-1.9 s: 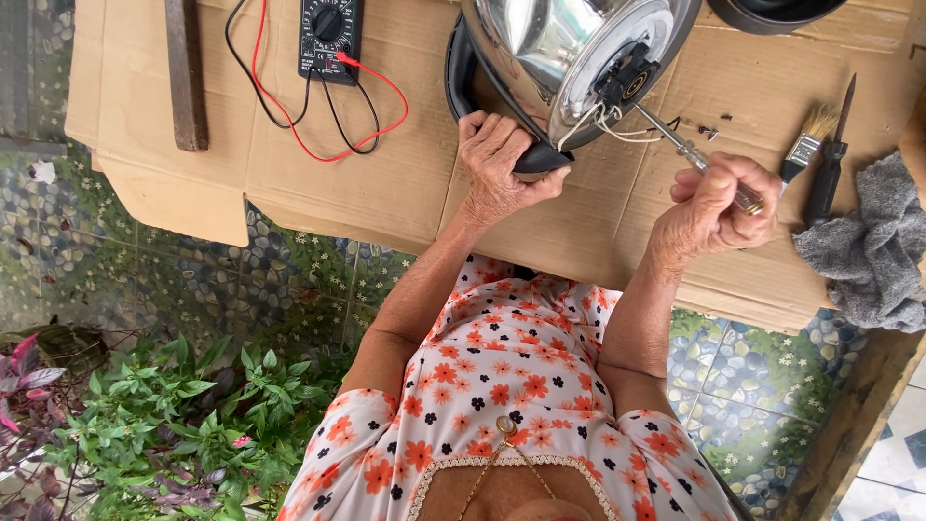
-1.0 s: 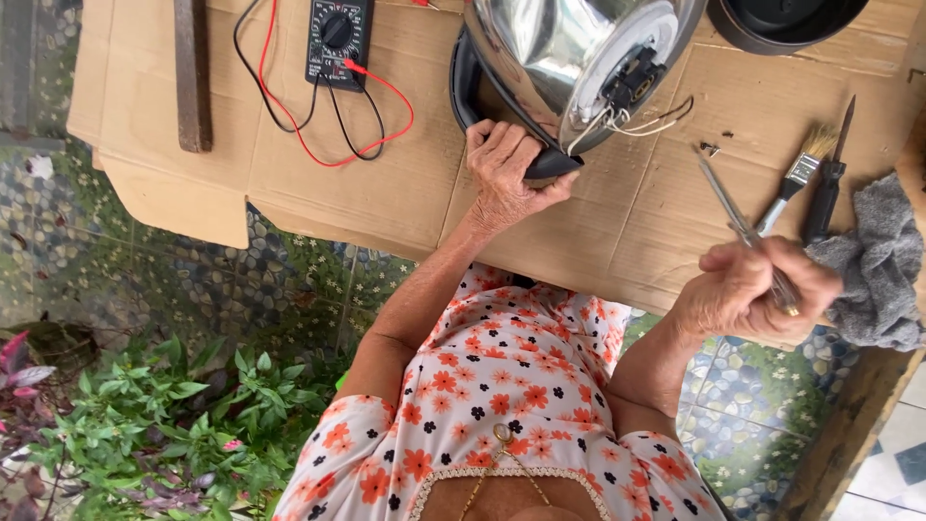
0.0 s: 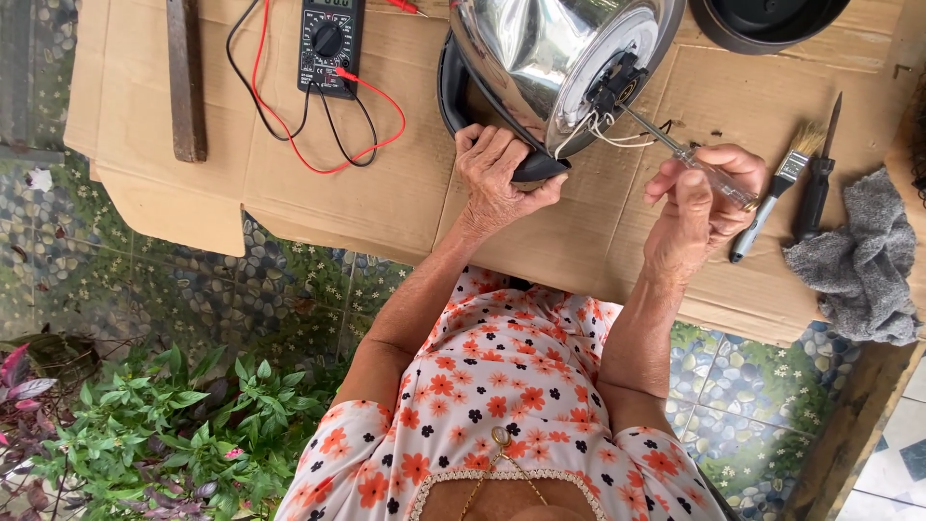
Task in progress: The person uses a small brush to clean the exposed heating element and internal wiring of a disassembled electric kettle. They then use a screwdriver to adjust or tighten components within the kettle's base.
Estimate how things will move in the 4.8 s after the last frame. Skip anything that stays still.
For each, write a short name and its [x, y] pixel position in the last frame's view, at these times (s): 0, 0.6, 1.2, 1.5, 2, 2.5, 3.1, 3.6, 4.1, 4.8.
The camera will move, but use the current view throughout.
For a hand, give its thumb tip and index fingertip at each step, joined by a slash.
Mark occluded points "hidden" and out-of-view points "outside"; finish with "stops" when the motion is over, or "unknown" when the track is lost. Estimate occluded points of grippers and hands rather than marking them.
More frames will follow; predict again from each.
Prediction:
clear-handled tester screwdriver: [689, 158] [674, 158] [687, 164] [690, 160] [676, 161] [684, 152] [698, 138] [706, 141] [698, 140] [683, 150]
right hand: [693, 170]/[707, 158] [678, 164]/[676, 161] [703, 169]/[697, 163] [717, 161]/[702, 157] [682, 158]/[681, 154] [696, 149]/[693, 145] [729, 131]/[703, 130] [737, 142]/[712, 145] [714, 143]/[698, 133] [704, 150]/[687, 139]

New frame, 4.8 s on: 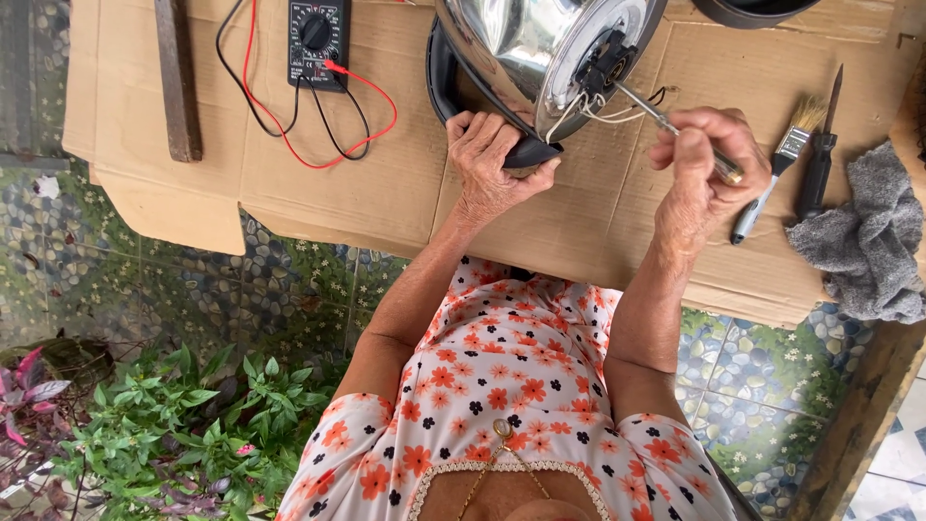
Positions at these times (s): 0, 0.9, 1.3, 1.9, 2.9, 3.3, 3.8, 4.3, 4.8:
stainless steel electric kettle with black handle: [543, 48] [544, 51] [543, 50] [542, 51] [537, 28] [529, 24] [525, 24] [523, 29] [530, 38]
clear-handled tester screwdriver: [676, 132] [686, 134] [678, 134] [701, 143] [702, 91] [642, 22] [623, 34] [627, 25] [612, 34]
left hand: [560, 153]/[514, 150] [558, 153]/[514, 150] [558, 159]/[528, 138] [558, 154]/[512, 151] [530, 112]/[463, 119] [512, 89]/[450, 90] [510, 90]/[455, 82] [508, 95]/[450, 91] [521, 106]/[462, 101]
right hand: [696, 130]/[680, 120] [713, 129]/[693, 127] [703, 126]/[687, 123] [735, 144]/[720, 147] [702, 87]/[715, 71] [632, 10]/[654, 1] [610, 7]/[624, 19] outside/[634, 11] [592, 8]/[609, 23]

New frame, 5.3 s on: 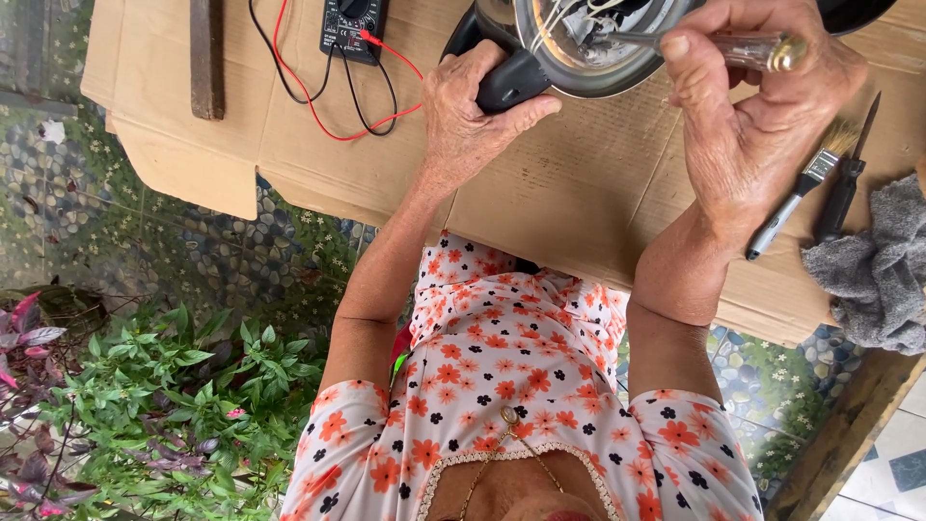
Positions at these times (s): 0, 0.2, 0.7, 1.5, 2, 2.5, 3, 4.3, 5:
stainless steel electric kettle with black handle: [582, 32] [581, 34] [579, 37] [581, 43] [585, 46] [585, 53] [581, 56] [586, 62] [589, 69]
clear-handled tester screwdriver: [692, 45] [696, 46] [693, 55] [687, 74] [698, 66] [705, 100] [711, 104] [670, 142] [687, 142]
left hand: [560, 101]/[501, 87] [559, 102]/[496, 91] [559, 107]/[500, 92] [564, 112]/[503, 95] [566, 116]/[501, 105] [568, 123]/[511, 108] [566, 129]/[505, 115] [572, 144]/[516, 125] [580, 153]/[524, 134]
right hand: [680, 17]/[691, 32] [682, 13]/[699, 29] [680, 23]/[693, 42] [655, 50]/[671, 60] [682, 40]/[689, 60] [695, 73]/[706, 89] [724, 87]/[718, 97] [688, 144]/[689, 145] [703, 136]/[683, 147]

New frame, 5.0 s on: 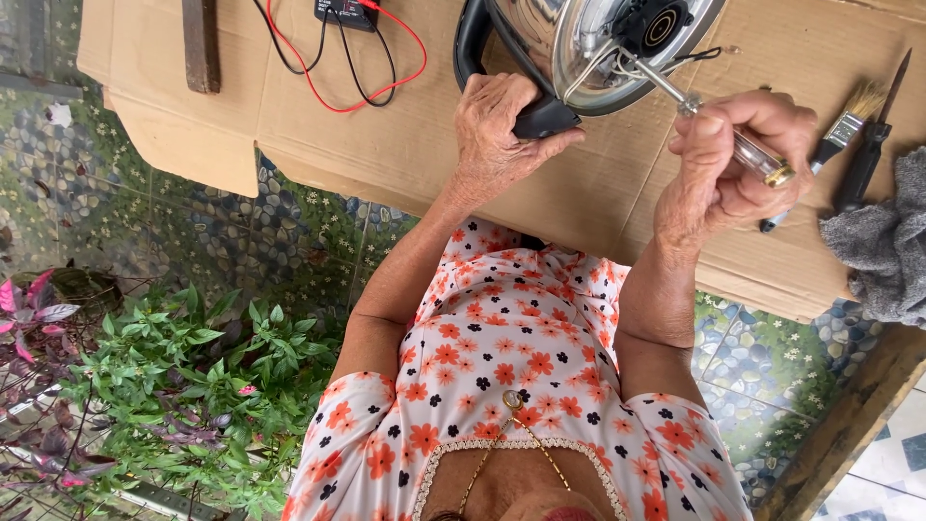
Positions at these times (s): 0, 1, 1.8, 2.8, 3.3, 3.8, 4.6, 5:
clear-handled tester screwdriver: [705, 117] [645, 136] [680, 136] [691, 131] [672, 135] [661, 148] [686, 145] [684, 145]
left hand: [589, 132]/[529, 113] [588, 137]/[528, 122] [585, 144]/[529, 130] [586, 150]/[527, 135] stops
right hand: [722, 111]/[700, 123] [640, 121]/[646, 130] [699, 126]/[688, 142] [709, 117]/[707, 122] [691, 126]/[680, 134] [658, 130]/[660, 145] [696, 132]/[695, 149] [688, 133]/[685, 151]

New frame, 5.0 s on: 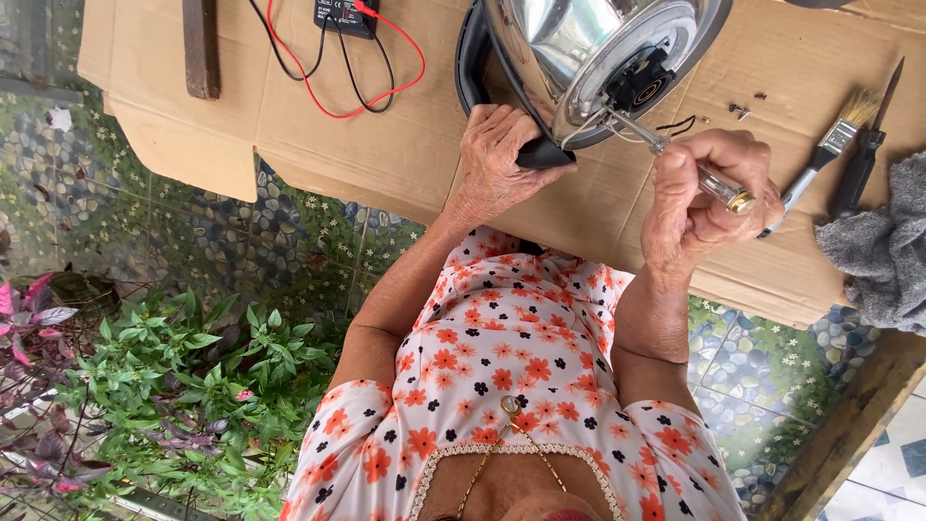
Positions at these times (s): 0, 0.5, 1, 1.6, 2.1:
stainless steel electric kettle with black handle: [598, 58] [598, 59] [590, 42] [584, 29] [588, 18]
clear-handled tester screwdriver: [677, 156] [685, 154] [734, 145] [679, 56] [694, 8]
left hand: [582, 160]/[525, 149] [582, 159]/[526, 148] [565, 135]/[506, 110] [513, 67]/[493, 46] [528, 42]/[492, 45]
right hand: [681, 144]/[678, 161] [691, 142]/[686, 154] [781, 141]/[772, 147] [733, 31]/[703, 30] outside

